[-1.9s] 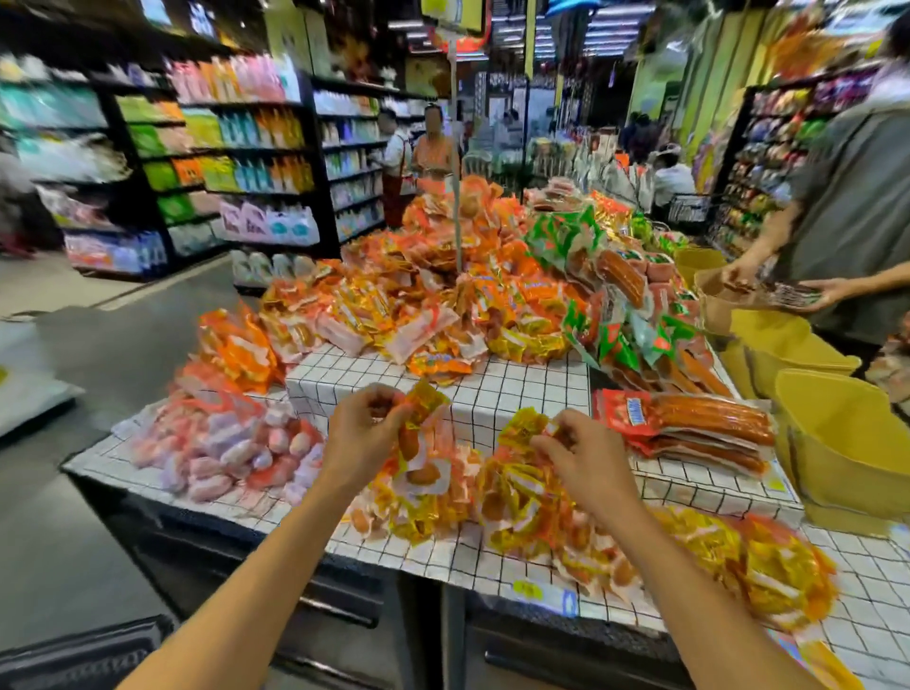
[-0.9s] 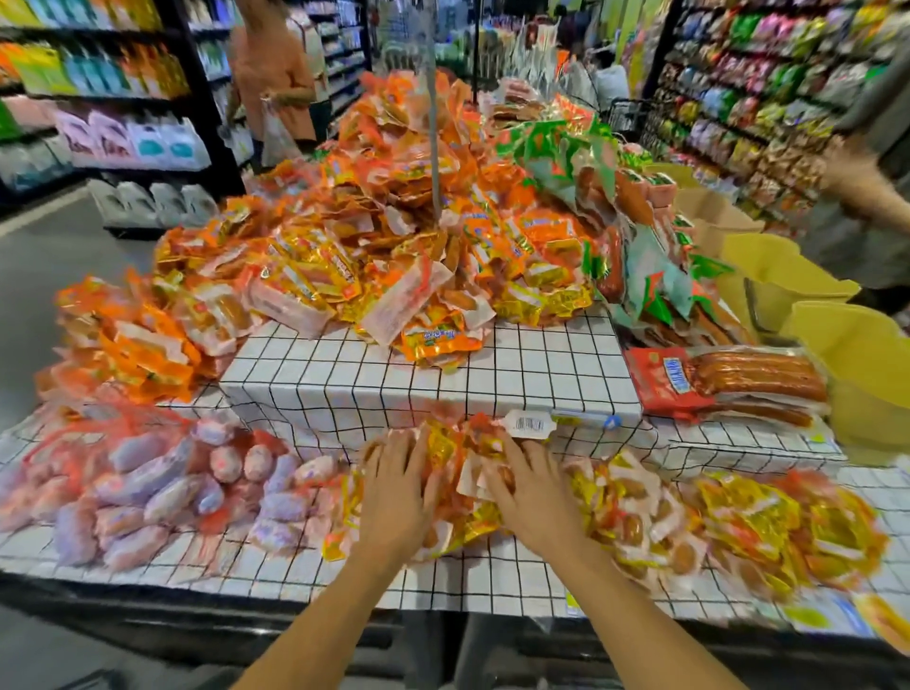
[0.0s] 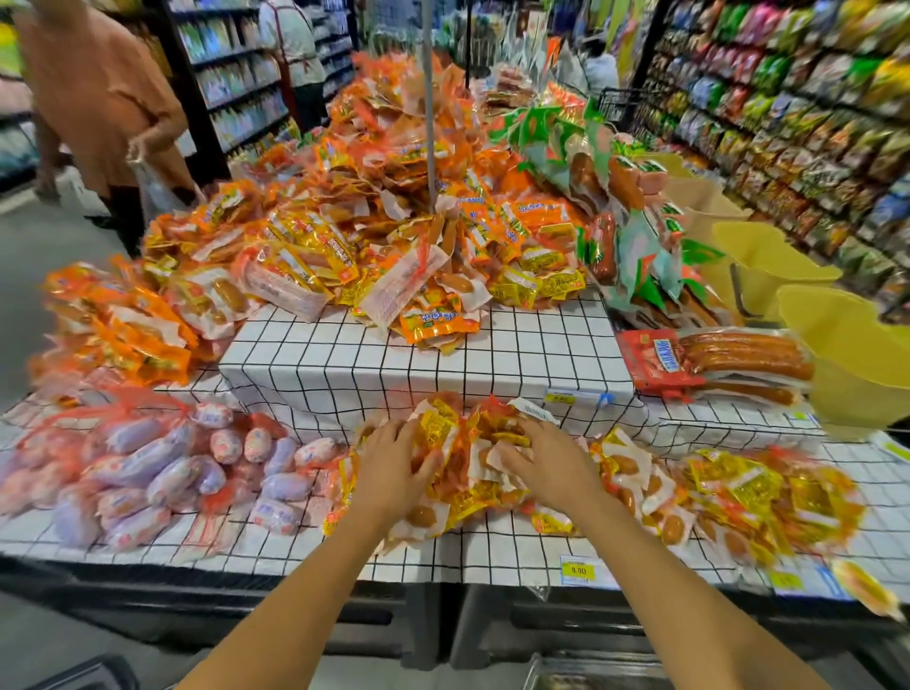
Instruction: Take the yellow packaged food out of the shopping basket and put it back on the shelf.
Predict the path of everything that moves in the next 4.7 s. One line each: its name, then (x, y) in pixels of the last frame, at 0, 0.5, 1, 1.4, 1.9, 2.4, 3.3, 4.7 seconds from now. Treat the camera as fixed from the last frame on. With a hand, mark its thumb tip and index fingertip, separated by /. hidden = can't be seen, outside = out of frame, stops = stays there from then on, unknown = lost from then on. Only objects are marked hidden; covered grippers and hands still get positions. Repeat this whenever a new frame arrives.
left hand: (437, 450)/(418, 427) (438, 463)/(414, 429) (456, 475)/(430, 450) (494, 519)/(477, 493) outside/(689, 688) outside outside outside
right hand: (501, 443)/(516, 416) (505, 447)/(524, 413) (549, 478)/(551, 443) (630, 531)/(626, 509) outside/(843, 684) outside outside outside

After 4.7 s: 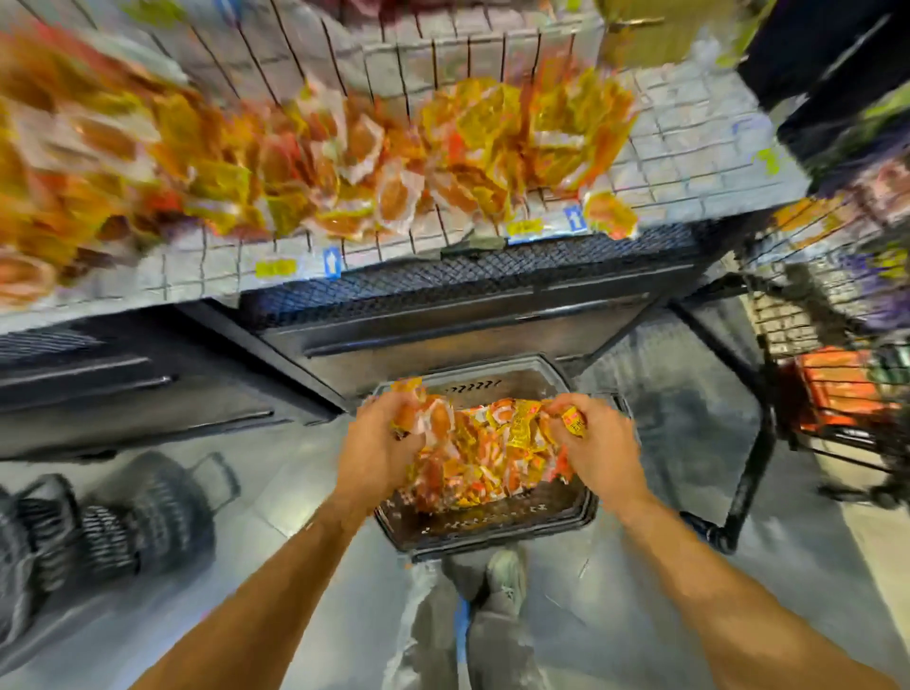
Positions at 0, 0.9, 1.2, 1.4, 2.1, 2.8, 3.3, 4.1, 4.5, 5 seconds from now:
net bag of yellow snack packets: (429, 450) (439, 46) (431, 10) (437, 76) (441, 145) (437, 125) (429, 116) stops
net bag of yellow snack packets: (557, 441) (709, 141) (698, 75) (669, 89) (615, 138) (604, 137) (623, 134) stops
left hand: (423, 439)/(420, 408) outside outside outside (473, 102)/(418, 96) (471, 88)/(416, 37) (396, 159)/(381, 149) (408, 517)/(400, 519) (423, 525)/(423, 514) (445, 478)/(435, 458)
right hand: (548, 424)/(546, 413) outside outside outside (622, 93)/(610, 78) (620, 92)/(617, 82) (566, 136)/(563, 130) (555, 455)/(558, 453) (506, 479)/(511, 470) (469, 491)/(475, 466)

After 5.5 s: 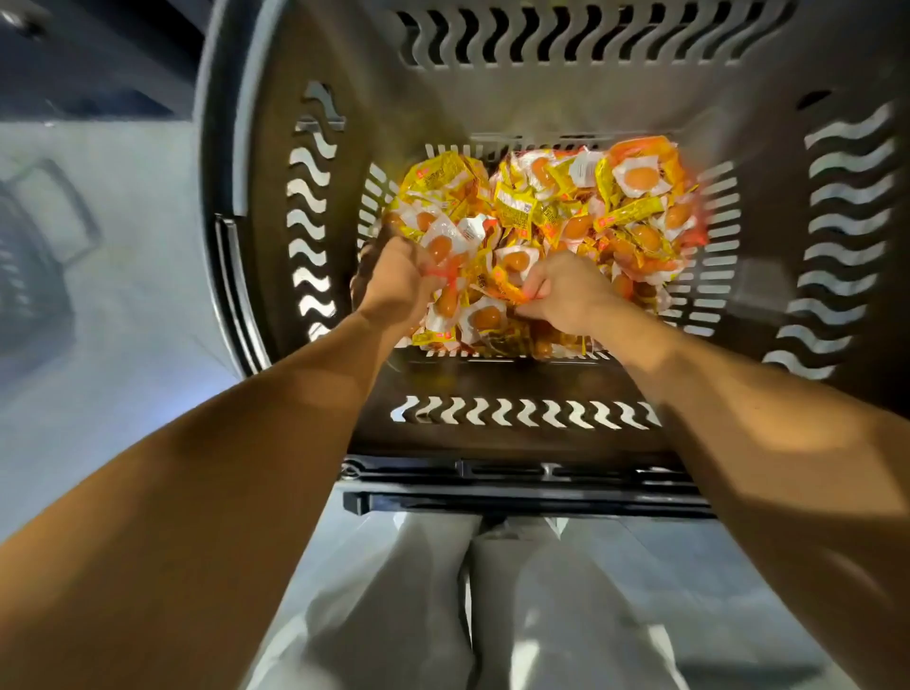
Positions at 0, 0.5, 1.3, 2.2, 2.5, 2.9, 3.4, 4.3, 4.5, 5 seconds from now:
net bag of yellow snack packets: (444, 285) (411, 341) hidden hidden hidden hidden hidden hidden hidden hidden
net bag of yellow snack packets: (526, 296) (636, 301) hidden hidden hidden hidden hidden hidden hidden hidden
left hand: (430, 274)/(435, 267) (401, 270)/(397, 280) unknown
right hand: (516, 311)/(520, 300) (644, 316)/(653, 317) unknown

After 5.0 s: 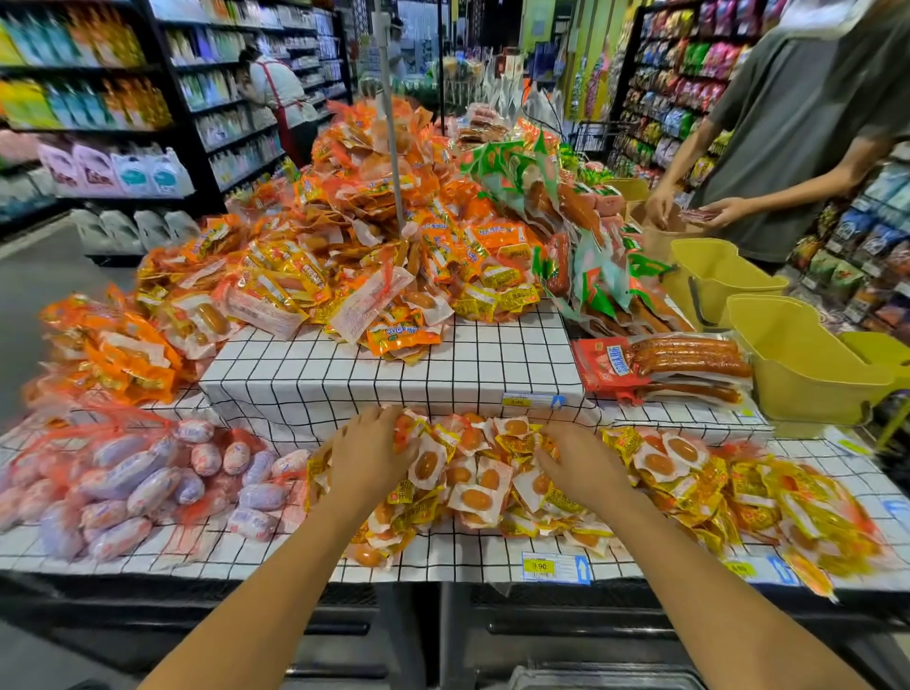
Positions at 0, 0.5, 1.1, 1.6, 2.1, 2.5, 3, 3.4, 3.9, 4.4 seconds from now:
net bag of yellow snack packets: (547, 477) (560, 479) (563, 487) stops
left hand: (419, 437)/(401, 412) (427, 457)/(419, 440) (628, 638)/(623, 642) outside outside outside outside outside outside outside
right hand: (536, 446)/(539, 429) (562, 464)/(559, 446) (779, 625)/(765, 607) outside outside outside outside outside outside outside

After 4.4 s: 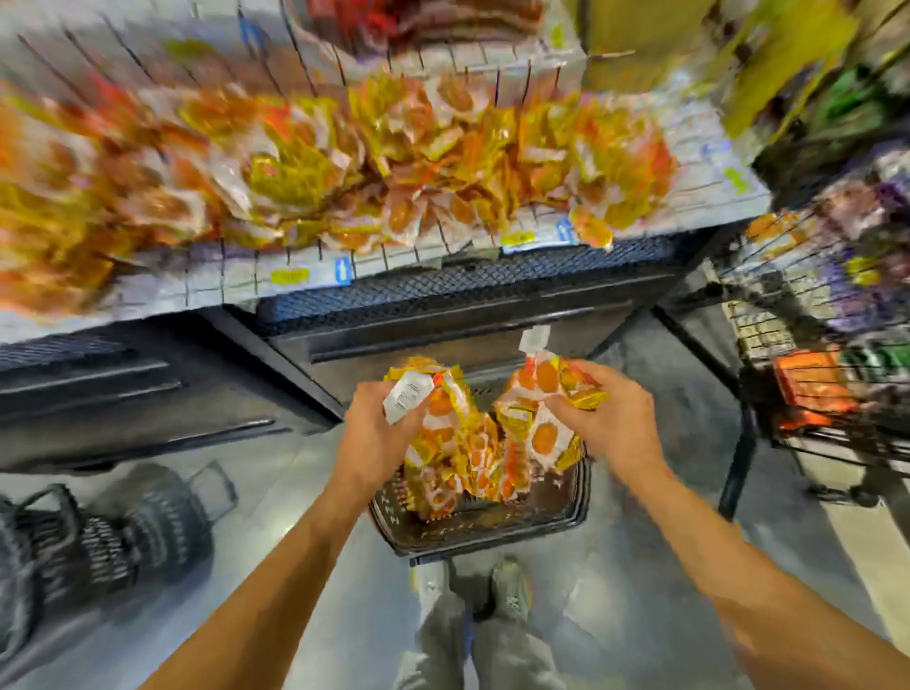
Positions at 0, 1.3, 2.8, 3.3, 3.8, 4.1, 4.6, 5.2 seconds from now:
net bag of yellow snack packets: (434, 424) (664, 97) (625, 135) (629, 130) (621, 122) stops
net bag of yellow snack packets: (547, 410) (756, 104) (691, 154) (698, 149) (712, 144) stops
left hand: (426, 404)/(414, 411) (672, 21)/(674, 9) (689, 86)/(628, 52) (657, 91)/(630, 69) (561, 193)/(553, 202) (456, 335)/(451, 342) (412, 488)/(410, 496) (443, 495)/(432, 483)
right hand: (545, 400)/(559, 369) (786, 50)/(794, 14) (707, 132)/(736, 70) (738, 107)/(728, 91) (692, 161)/(686, 166) (585, 305)/(589, 299) (522, 468)/(520, 459) (468, 475)/(474, 456)

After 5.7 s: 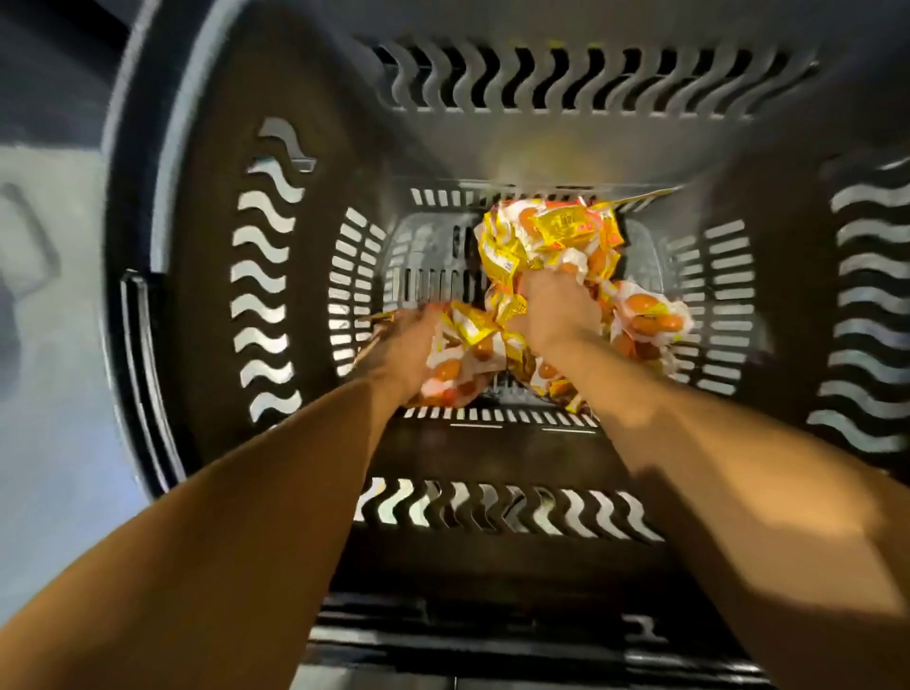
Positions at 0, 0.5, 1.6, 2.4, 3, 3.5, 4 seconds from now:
net bag of yellow snack packets: (448, 351) (388, 456) hidden hidden hidden hidden hidden
net bag of yellow snack packets: (562, 334) (593, 359) hidden hidden hidden hidden hidden
left hand: (429, 369)/(436, 312) (400, 402)/(395, 351) unknown
right hand: (517, 316)/(527, 299) (670, 352)/(686, 350) unknown

